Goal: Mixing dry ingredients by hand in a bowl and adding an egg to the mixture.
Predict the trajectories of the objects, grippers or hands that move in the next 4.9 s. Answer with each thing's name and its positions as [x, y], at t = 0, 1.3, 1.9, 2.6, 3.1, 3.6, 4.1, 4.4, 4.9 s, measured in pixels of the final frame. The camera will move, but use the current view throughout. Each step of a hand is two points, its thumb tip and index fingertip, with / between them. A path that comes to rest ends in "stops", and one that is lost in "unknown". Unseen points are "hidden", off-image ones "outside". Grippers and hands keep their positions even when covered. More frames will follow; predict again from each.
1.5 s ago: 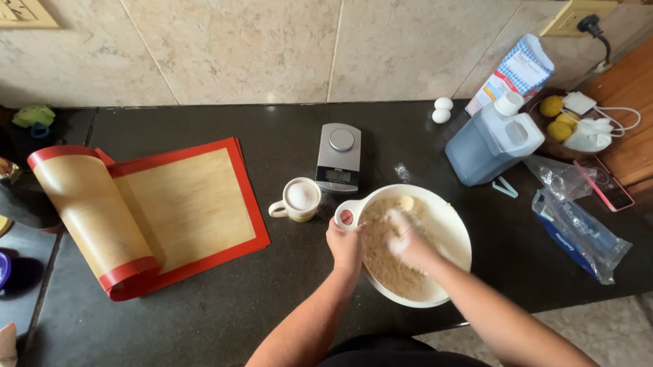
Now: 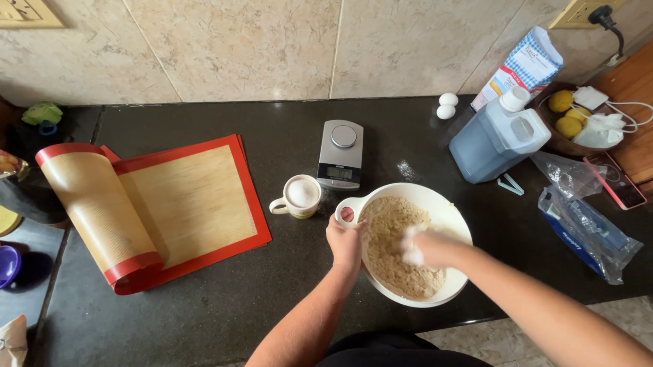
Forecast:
crumbly flour and butter mixture: [402, 248] [405, 250] [405, 250] [414, 250] [407, 249] [410, 257] [410, 251] [411, 252] [418, 253]
left hand: [370, 221]/[352, 213] [393, 212]/[382, 219] [392, 211]/[396, 224] [414, 214]/[421, 224] [376, 204]/[378, 217] [406, 209]/[413, 219] [430, 246]/[429, 247] [408, 219]/[403, 224] [392, 198]/[395, 216]
right hand: [398, 261]/[405, 257] [420, 210]/[424, 213] [416, 208]/[408, 210] [412, 195]/[407, 210] [394, 198]/[393, 201] [405, 203]/[401, 207] [414, 207]/[411, 212] [401, 221]/[402, 216] [396, 237]/[393, 227]

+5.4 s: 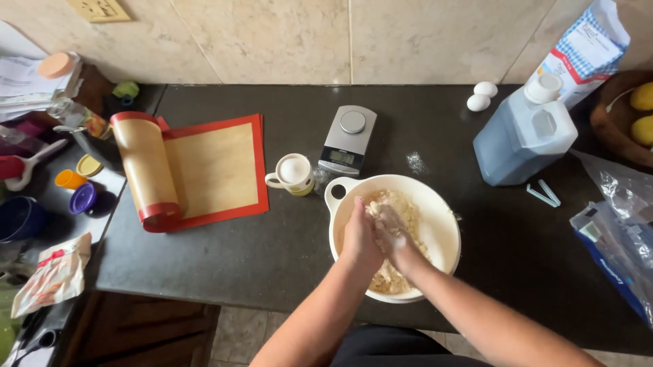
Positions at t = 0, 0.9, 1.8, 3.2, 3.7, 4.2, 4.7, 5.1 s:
crumbly flour and butter mixture: [391, 242] [389, 245] [390, 248] [394, 248] stops
left hand: [356, 194]/[381, 203] [380, 222]/[373, 236] [354, 220]/[358, 226] [367, 217]/[380, 221] [374, 208]/[383, 217] [368, 210]/[384, 219] [376, 205]/[370, 226] [372, 217]/[376, 213]
right hand: [370, 219]/[371, 209] [379, 241]/[402, 227] [388, 227]/[380, 201] [378, 226]/[383, 215] [388, 206]/[386, 215] [394, 226]/[390, 224] [406, 240]/[402, 212] [391, 232]/[376, 211]

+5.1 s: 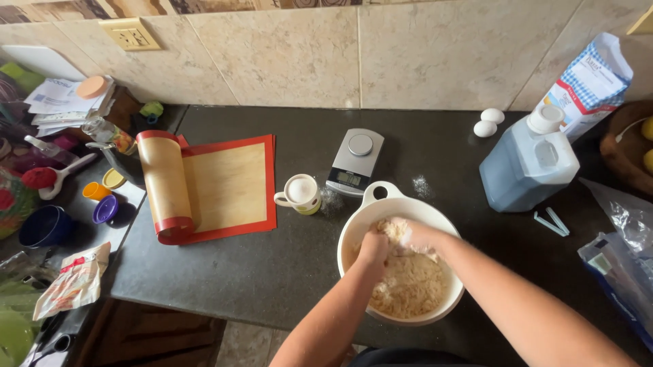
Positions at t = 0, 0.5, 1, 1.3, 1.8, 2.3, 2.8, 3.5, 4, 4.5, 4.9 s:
white plastic mixing bowl with handle: [401, 261] [401, 261] [401, 261] [401, 261] [401, 261] [401, 261] [401, 261] [401, 261] [400, 275] [403, 269] [409, 253]
crumbly flour and butter mixture: [403, 268] [401, 270] [401, 270] [401, 272] [401, 271] [399, 275] [405, 272] [402, 271] [395, 276] [397, 270] [402, 255]
left hand: [377, 235]/[381, 231] [383, 239]/[386, 248] [388, 241]/[384, 242] [383, 241]/[384, 250] [387, 250]/[387, 254] [376, 222]/[383, 234] [372, 226]/[413, 234] [376, 235]/[368, 235] [384, 260]/[379, 269] [380, 234]/[383, 241] [387, 216]/[383, 218]
right hand: [395, 250]/[381, 229] [409, 247]/[420, 232] [410, 254]/[417, 235] [418, 249]/[417, 241] [409, 252]/[405, 242] [375, 230]/[379, 232] [386, 251]/[383, 238] [402, 242]/[403, 220] [400, 285]/[392, 268] [386, 277]/[372, 266] [415, 243]/[407, 235]

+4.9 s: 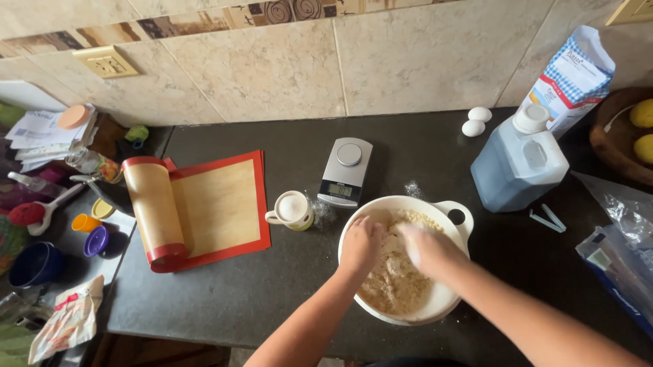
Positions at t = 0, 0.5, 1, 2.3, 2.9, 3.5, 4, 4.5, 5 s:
left hand: [378, 223]/[376, 225] [364, 220]/[372, 231] [385, 235]/[395, 242] [363, 225]/[400, 228] [355, 218]/[395, 222] [379, 240]/[378, 244] [375, 235]/[381, 252] [386, 265]/[381, 269] [367, 240]/[373, 248]
right hand: [408, 249]/[400, 241] [355, 228]/[370, 231] [387, 224]/[391, 227] [378, 239]/[371, 226] [383, 229]/[377, 226] [389, 249]/[389, 215] [401, 246]/[416, 235] [394, 269]/[405, 244] [395, 256]/[397, 223]

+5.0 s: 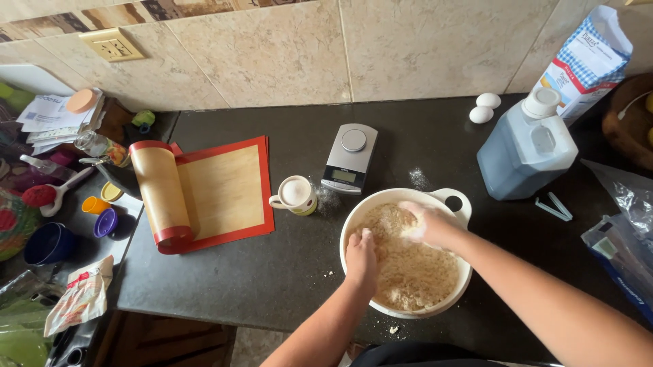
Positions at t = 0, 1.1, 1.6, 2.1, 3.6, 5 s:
white plastic mixing bowl with handle: [406, 253] [406, 253] [406, 253] [406, 253] [403, 236] [400, 232]
crumbly flour and butter mixture: [405, 259] [401, 252] [401, 251] [402, 252] [403, 240] [400, 240]
left hand: [368, 226]/[374, 234] [343, 202]/[366, 223] [354, 210]/[393, 216] [371, 205]/[361, 211] [381, 214]/[394, 221] [386, 216]/[381, 202]
right hand: [397, 243]/[400, 210] [366, 240]/[368, 231] [377, 232]/[375, 226] [398, 237]/[398, 208] [397, 225]/[394, 218] [418, 221]/[412, 200]

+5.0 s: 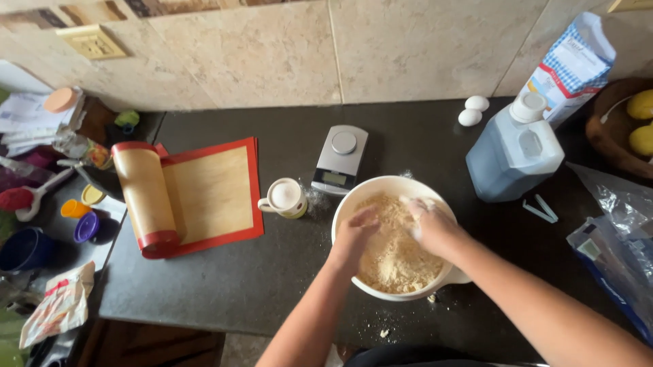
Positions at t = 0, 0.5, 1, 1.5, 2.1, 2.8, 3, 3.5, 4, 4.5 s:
left hand: [381, 221]/[376, 207] [361, 224]/[378, 214] [366, 226]/[377, 218] [358, 202]/[383, 200] [393, 230]/[419, 230] [369, 210]/[399, 220] [347, 212]/[375, 220] [381, 235]/[375, 236] [382, 219]/[380, 233] [365, 215]/[369, 214]
right hand: [413, 226]/[407, 204] [379, 243]/[369, 234] [405, 256]/[393, 238] [385, 228]/[375, 208] [390, 205]/[384, 195] [368, 252]/[354, 219] [398, 234]/[397, 213] [387, 247]/[395, 227] [400, 230]/[417, 227] [372, 247]/[380, 240]

